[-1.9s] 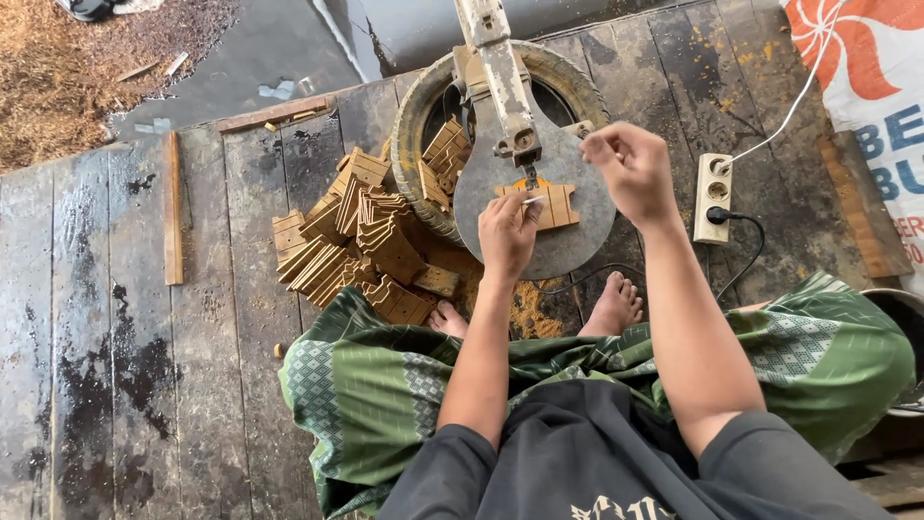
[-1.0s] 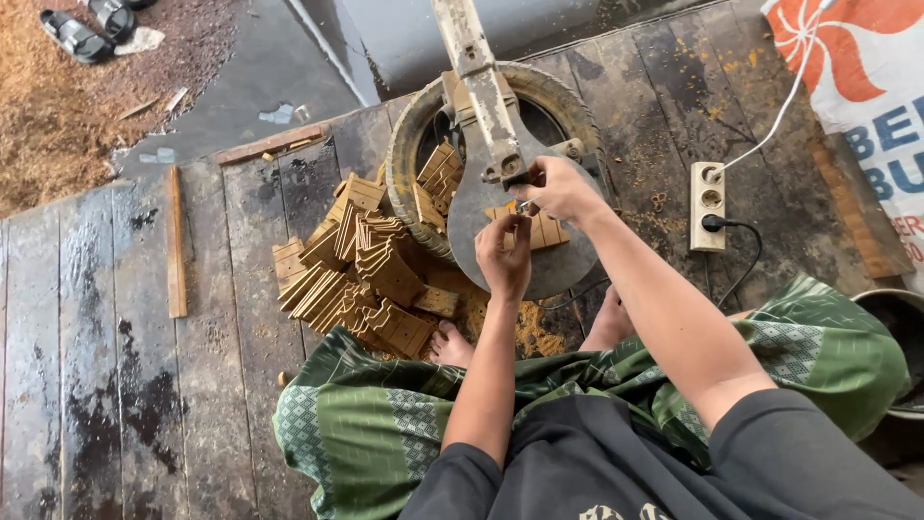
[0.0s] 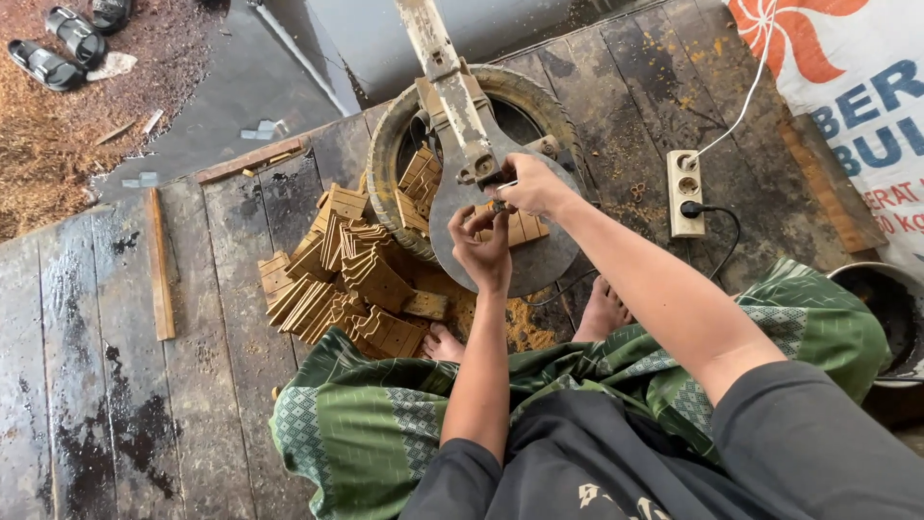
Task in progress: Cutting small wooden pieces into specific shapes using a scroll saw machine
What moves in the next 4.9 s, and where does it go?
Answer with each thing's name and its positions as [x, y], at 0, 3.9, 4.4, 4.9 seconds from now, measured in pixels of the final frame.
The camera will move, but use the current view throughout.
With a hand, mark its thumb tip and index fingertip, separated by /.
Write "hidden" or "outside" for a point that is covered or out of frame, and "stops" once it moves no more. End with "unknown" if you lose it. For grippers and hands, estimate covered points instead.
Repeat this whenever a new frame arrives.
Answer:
left hand: [502, 212]/[474, 208] [501, 202]/[491, 192] stops

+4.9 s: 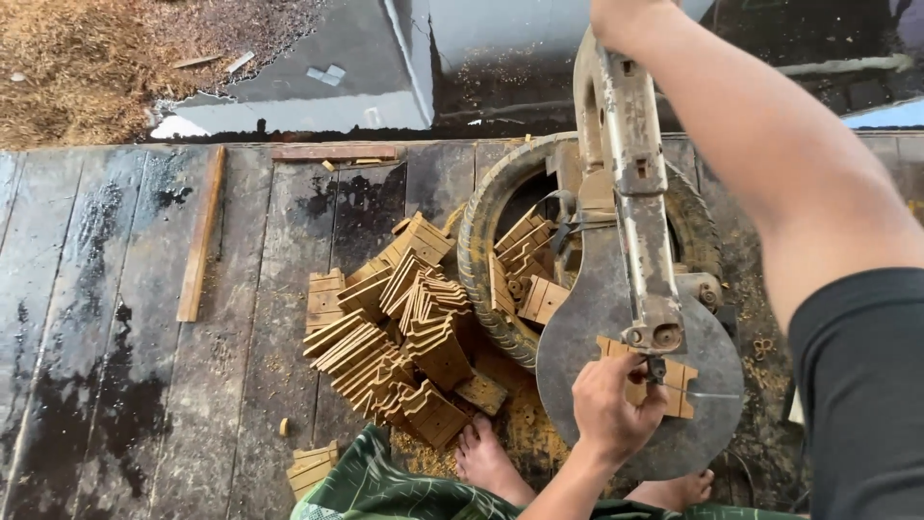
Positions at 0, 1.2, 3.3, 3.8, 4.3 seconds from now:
right hand: [625, 17]/[614, 37] [629, 20]/[620, 12] unknown

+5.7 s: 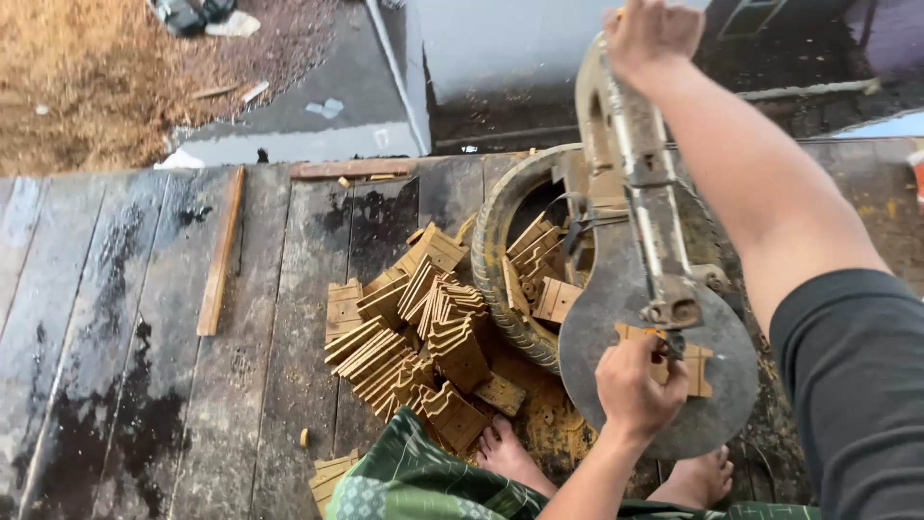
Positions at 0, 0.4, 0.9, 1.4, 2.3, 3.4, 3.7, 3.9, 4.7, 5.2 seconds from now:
small grooved wooden workpiece with orange patch: [664, 360] [677, 373] [692, 380] [668, 366] [663, 361] [664, 360] [665, 360] [664, 361] [669, 371] [672, 367]
left hand: [669, 355]/[662, 343] [674, 371]/[657, 348] [742, 428]/[663, 350] [677, 420]/[656, 347] [659, 411]/[650, 341] [663, 412]/[643, 336] [663, 413]/[644, 336] [663, 413]/[644, 336] [633, 381]/[642, 353] [636, 391]/[629, 378]
right hand: [605, 6]/[637, 12] [858, 210]/[847, 212] [767, 406]/[757, 407] [729, 395]/[730, 390] [679, 415]/[701, 386] [679, 399]/[689, 389] [679, 399]/[689, 389] [680, 400]/[688, 390] [683, 401]/[699, 374] [663, 416]/[696, 371]

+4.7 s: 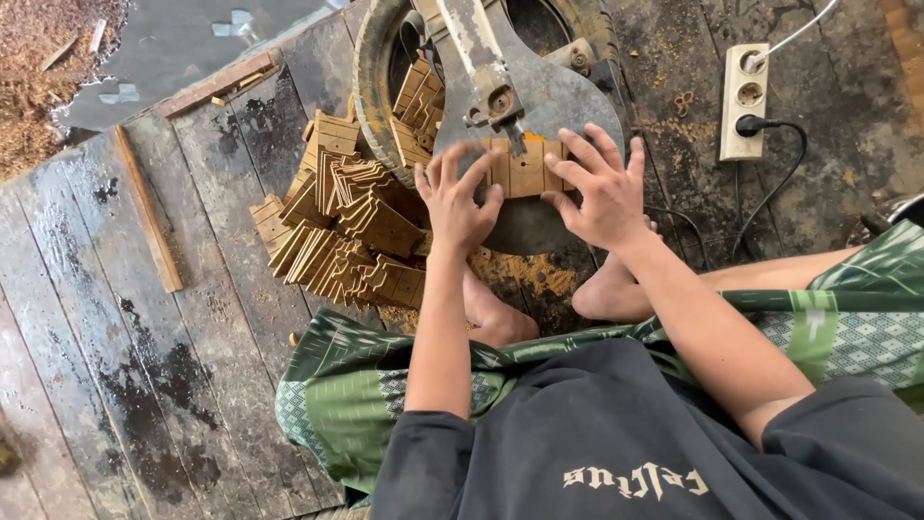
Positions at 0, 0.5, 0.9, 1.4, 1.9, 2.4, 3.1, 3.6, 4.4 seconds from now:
left hand: [499, 190]/[497, 160] [505, 198]/[494, 189] [501, 202]/[510, 148] [497, 184]/[510, 139] [498, 185]/[508, 138] [503, 187]/[506, 142] [510, 194]/[505, 151] [489, 187]/[503, 155] [507, 196]/[499, 136]
right hand: [542, 190]/[550, 159] [528, 211]/[545, 158] [518, 224]/[538, 187] [514, 218]/[527, 190] [516, 211]/[529, 187] [522, 210]/[533, 185] [537, 206]/[537, 175] [542, 203]/[537, 174] [550, 182]/[546, 183]

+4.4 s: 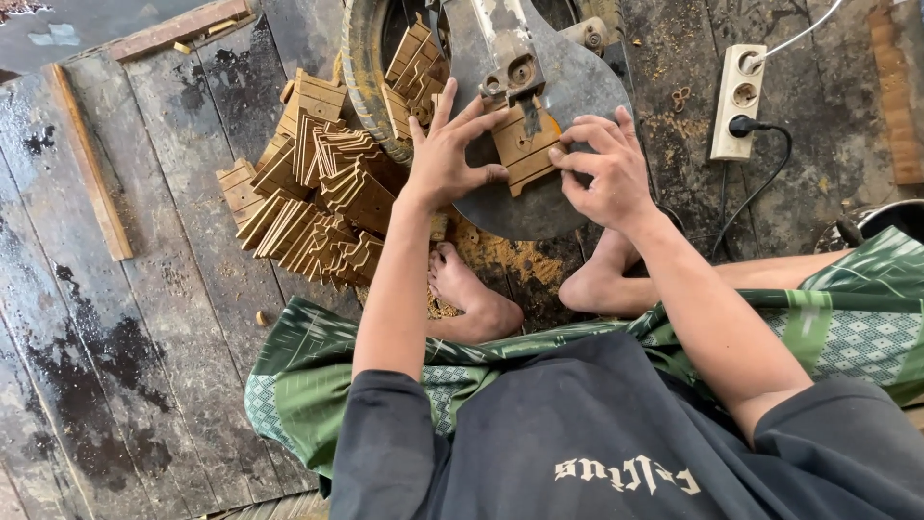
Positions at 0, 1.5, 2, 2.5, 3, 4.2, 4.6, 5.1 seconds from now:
left hand: [512, 177]/[509, 112] [524, 177]/[493, 132] [523, 174]/[487, 142] [522, 173]/[487, 140] [533, 174]/[508, 109] [489, 184]/[494, 153] [495, 191]/[493, 160] [502, 192]/[492, 165]
right hand: [558, 165]/[553, 166] [536, 189]/[553, 138] [536, 186]/[551, 139] [538, 183]/[550, 135] [544, 180]/[547, 142] [561, 156]/[561, 162] [526, 191]/[552, 141] [509, 203]/[552, 132]

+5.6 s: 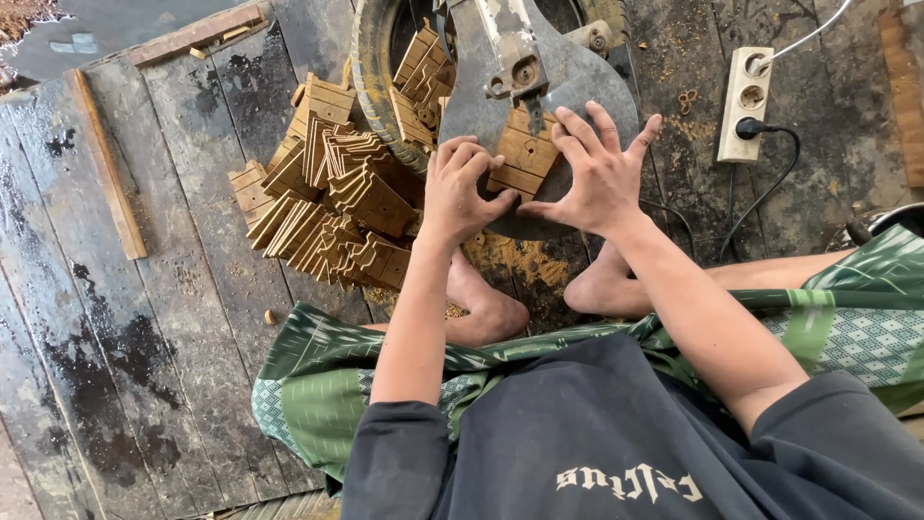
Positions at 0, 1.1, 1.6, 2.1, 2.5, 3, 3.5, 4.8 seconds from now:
left hand: [511, 194]/[498, 168] [514, 194]/[495, 171] [520, 196]/[493, 176] [522, 194]/[492, 174] [524, 194]/[493, 176] [525, 194]/[494, 177] [526, 194]/[495, 177] [507, 179]/[506, 149]
right hand: [516, 205]/[557, 131] [525, 203]/[553, 126] [526, 206]/[550, 128] [527, 204]/[549, 126] [529, 205]/[548, 123] [535, 204]/[549, 121] [538, 203]/[548, 124] [561, 190]/[549, 147]

